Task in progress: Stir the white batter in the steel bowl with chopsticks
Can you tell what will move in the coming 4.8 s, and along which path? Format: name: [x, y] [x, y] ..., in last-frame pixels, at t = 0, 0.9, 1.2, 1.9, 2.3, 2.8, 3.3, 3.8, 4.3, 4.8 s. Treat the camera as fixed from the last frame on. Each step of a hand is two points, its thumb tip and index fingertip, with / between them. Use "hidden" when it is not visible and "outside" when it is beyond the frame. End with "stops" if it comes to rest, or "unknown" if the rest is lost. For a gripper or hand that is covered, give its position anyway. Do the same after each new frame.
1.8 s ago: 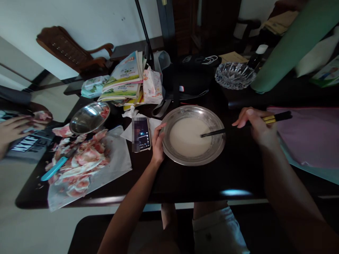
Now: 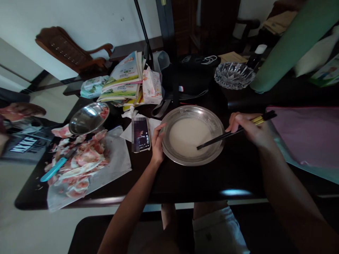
pair of black chopsticks with gold bands: [236, 131] [220, 136] [227, 126] [226, 126] [236, 132] [241, 123] [215, 134] [235, 133] [243, 123] [218, 131]
right hand: [234, 117]/[232, 133] [220, 127]/[220, 137] [225, 118]/[222, 128] [222, 120]/[220, 129] [234, 119]/[232, 134] [238, 111]/[233, 126] [212, 132]/[212, 137] [233, 119]/[229, 134] [239, 111]/[234, 126] [216, 128]/[214, 134]

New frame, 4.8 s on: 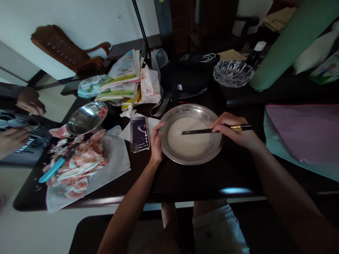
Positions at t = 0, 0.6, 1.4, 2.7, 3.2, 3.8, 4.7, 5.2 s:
pair of black chopsticks with gold bands: [217, 130] [223, 134] [219, 134] [243, 125] [223, 124] [215, 133] [220, 126] [224, 134]
right hand: [214, 126]/[213, 133] [223, 122]/[222, 134] [216, 128]/[217, 136] [241, 110]/[236, 128] [218, 120]/[217, 128] [212, 129]/[212, 135] [217, 122]/[215, 130] [222, 124]/[221, 136]

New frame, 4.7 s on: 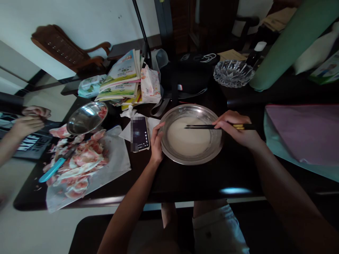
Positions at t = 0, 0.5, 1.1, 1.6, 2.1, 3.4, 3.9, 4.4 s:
pair of black chopsticks with gold bands: [220, 126] [224, 135] [239, 128] [235, 123] [215, 131] [224, 135] [242, 122] [216, 131]
right hand: [217, 122]/[216, 131] [222, 124]/[222, 136] [240, 111]/[234, 129] [233, 112]/[228, 126] [211, 128]/[212, 134] [225, 122]/[223, 135] [240, 109]/[234, 126] [214, 127]/[213, 134]

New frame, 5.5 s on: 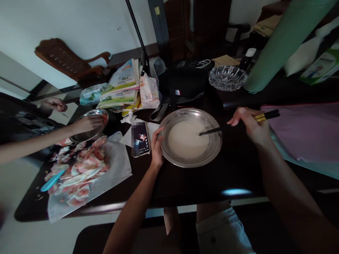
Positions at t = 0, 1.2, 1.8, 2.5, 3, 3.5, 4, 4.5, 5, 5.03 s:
pair of black chopsticks with gold bands: [239, 123] [212, 136] [238, 129] [242, 123] [211, 135] [238, 128] [214, 130] [230, 133] [218, 127] [221, 126]
right hand: [237, 110]/[232, 127] [209, 132]/[210, 139] [236, 113]/[233, 131] [240, 109]/[234, 126] [208, 132]/[208, 137] [236, 112]/[232, 129] [211, 127]/[210, 133] [227, 117]/[227, 133] [215, 122]/[215, 131] [219, 119]/[218, 129]

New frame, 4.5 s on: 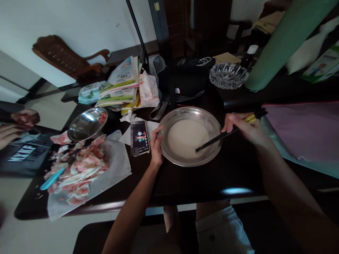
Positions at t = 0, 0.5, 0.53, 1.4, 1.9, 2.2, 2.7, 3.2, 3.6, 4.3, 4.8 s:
pair of black chopsticks with gold bands: [231, 132] [219, 126] [221, 125] [222, 125] [214, 136] [216, 127] [221, 135] [232, 123] [219, 136] [240, 127] [216, 127]
right hand: [228, 116]/[228, 132] [216, 120]/[215, 130] [219, 117]/[218, 128] [219, 119]/[218, 128] [211, 130]/[212, 139] [212, 125]/[211, 130] [221, 123]/[221, 136] [229, 112]/[226, 126] [217, 127]/[217, 138] [237, 112]/[234, 130] [212, 126]/[211, 132]

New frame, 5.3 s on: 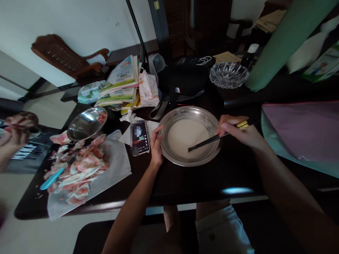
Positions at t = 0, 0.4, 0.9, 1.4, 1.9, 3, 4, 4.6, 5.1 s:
pair of black chopsticks with gold bands: [220, 135] [220, 126] [212, 136] [242, 124] [216, 127] [244, 123] [227, 134] [242, 120] [211, 132]
right hand: [219, 125]/[220, 137] [217, 120]/[216, 129] [209, 131]/[209, 138] [239, 108]/[234, 124] [211, 125]/[210, 131] [242, 107]/[235, 125] [226, 118]/[224, 133] [238, 106]/[232, 122] [206, 130]/[206, 134]

